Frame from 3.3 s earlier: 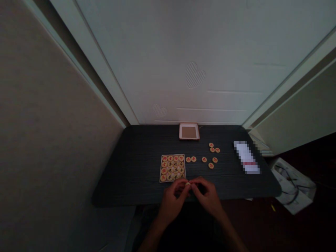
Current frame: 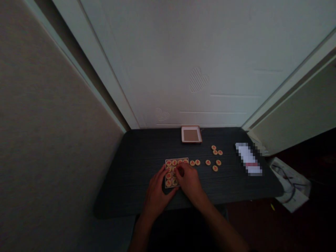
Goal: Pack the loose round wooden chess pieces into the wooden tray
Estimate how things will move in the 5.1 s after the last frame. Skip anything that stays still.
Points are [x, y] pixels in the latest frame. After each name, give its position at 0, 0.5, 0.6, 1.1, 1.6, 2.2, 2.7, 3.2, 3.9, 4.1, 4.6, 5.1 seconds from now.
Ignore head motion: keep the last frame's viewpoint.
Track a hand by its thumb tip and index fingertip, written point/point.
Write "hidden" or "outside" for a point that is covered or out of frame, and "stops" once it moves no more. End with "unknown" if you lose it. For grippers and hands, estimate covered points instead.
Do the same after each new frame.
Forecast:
round wooden chess piece: [208, 162] [208, 162] [208, 162] [208, 162] [208, 162] [208, 162] [207, 162] [205, 169] [202, 177] [202, 179] [193, 186] [192, 186]
left hand: [175, 186]/[169, 170] [175, 186]/[169, 170] [175, 186]/[168, 169] [174, 186]/[168, 169] [175, 186]/[169, 169] [174, 184]/[168, 169] [174, 183]/[169, 169] [173, 182]/[169, 169] [172, 182]/[169, 171] [172, 183]/[172, 177] [195, 190]/[193, 188] [194, 187]/[195, 185]
right hand: [177, 170]/[175, 170] [178, 175]/[173, 172] [178, 175]/[173, 171] [187, 177]/[181, 171] [220, 170]/[218, 164] [203, 167]/[199, 160] [209, 168]/[207, 163] [207, 172]/[205, 170] [204, 180]/[201, 177] [204, 185]/[201, 178] [196, 197]/[192, 189] [195, 196]/[191, 187]

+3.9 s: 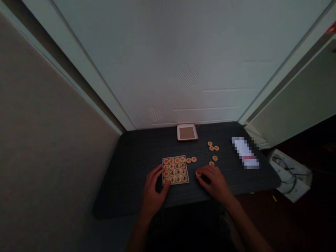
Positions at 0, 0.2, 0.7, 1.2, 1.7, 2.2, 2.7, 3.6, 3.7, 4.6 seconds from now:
round wooden chess piece: [198, 174] [197, 176] [188, 184] stops
left hand: [168, 180]/[165, 170] [167, 181]/[167, 175] [189, 187]/[188, 185] [188, 184]/[189, 182] [185, 182]/[186, 180] [187, 186]/[188, 179] [189, 187]/[190, 182] stops
right hand: [199, 177]/[197, 174] [199, 181]/[196, 175] [191, 194]/[186, 186] [189, 193]/[185, 184] [189, 189]/[187, 181] [191, 187]/[188, 180] [189, 184]/[189, 182] [190, 187]/[189, 181] [190, 187]/[189, 182] [192, 183]/[189, 181]

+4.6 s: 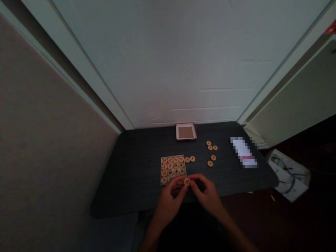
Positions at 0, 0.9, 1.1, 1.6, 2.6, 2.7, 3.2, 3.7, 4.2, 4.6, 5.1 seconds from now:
round wooden chess piece: [187, 182] [186, 184] [186, 184] [184, 182] [174, 172] [173, 172] [171, 173] stops
left hand: [188, 186]/[188, 179] [185, 182]/[185, 180] [184, 181]/[186, 180] [184, 183]/[184, 179] [163, 178]/[164, 173] [164, 179]/[165, 174] [163, 180]/[166, 174] [163, 180]/[165, 174] [163, 180]/[165, 173] [162, 179]/[163, 173] [160, 178]/[160, 172]
right hand: [190, 182]/[187, 180] [186, 190]/[183, 182] [186, 190]/[183, 181] [187, 189]/[182, 180] [176, 178]/[173, 175] [174, 178]/[172, 176] [172, 178]/[169, 175] [172, 177]/[168, 175] [175, 176]/[173, 174] [200, 159]/[199, 157] [215, 150]/[215, 147]

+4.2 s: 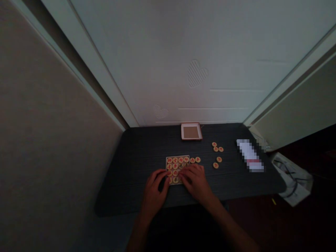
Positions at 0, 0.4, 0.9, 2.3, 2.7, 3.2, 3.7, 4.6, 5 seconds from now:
round wooden chess piece: [221, 149] [221, 149] [221, 149] [198, 186] [197, 188] [195, 185] [196, 186] [198, 185] [199, 186]
left hand: [168, 180]/[170, 173] [167, 179]/[169, 173] [165, 178]/[166, 172] [199, 188]/[198, 182] [196, 187]/[196, 185] [197, 188]/[196, 184] [195, 185]/[196, 183] [196, 188]/[198, 184] [199, 191]/[200, 185]
right hand: [181, 176]/[179, 175] [207, 161]/[205, 158] [221, 151]/[221, 148] [201, 194]/[198, 186] [198, 193]/[195, 185] [198, 192]/[195, 184] [197, 191]/[195, 185] [199, 190]/[197, 185] [199, 188]/[198, 185]

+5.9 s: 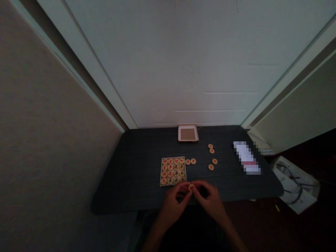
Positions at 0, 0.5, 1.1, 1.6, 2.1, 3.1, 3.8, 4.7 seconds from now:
round wooden chess piece: [191, 187] [189, 185] [179, 170] [176, 170] [176, 170] [175, 168] stops
left hand: [192, 192]/[192, 185] [186, 194]/[187, 185] [163, 178]/[163, 172] [163, 178]/[164, 172] [163, 178]/[164, 172] [164, 177]/[164, 171] [163, 177]/[164, 171] [162, 177]/[162, 173]
right hand: [193, 189]/[191, 185] [190, 185]/[189, 183] [180, 171]/[178, 168] [177, 169]/[175, 169] [178, 172]/[174, 171] [178, 174]/[173, 169] [217, 166]/[214, 161] [215, 167]/[215, 162]

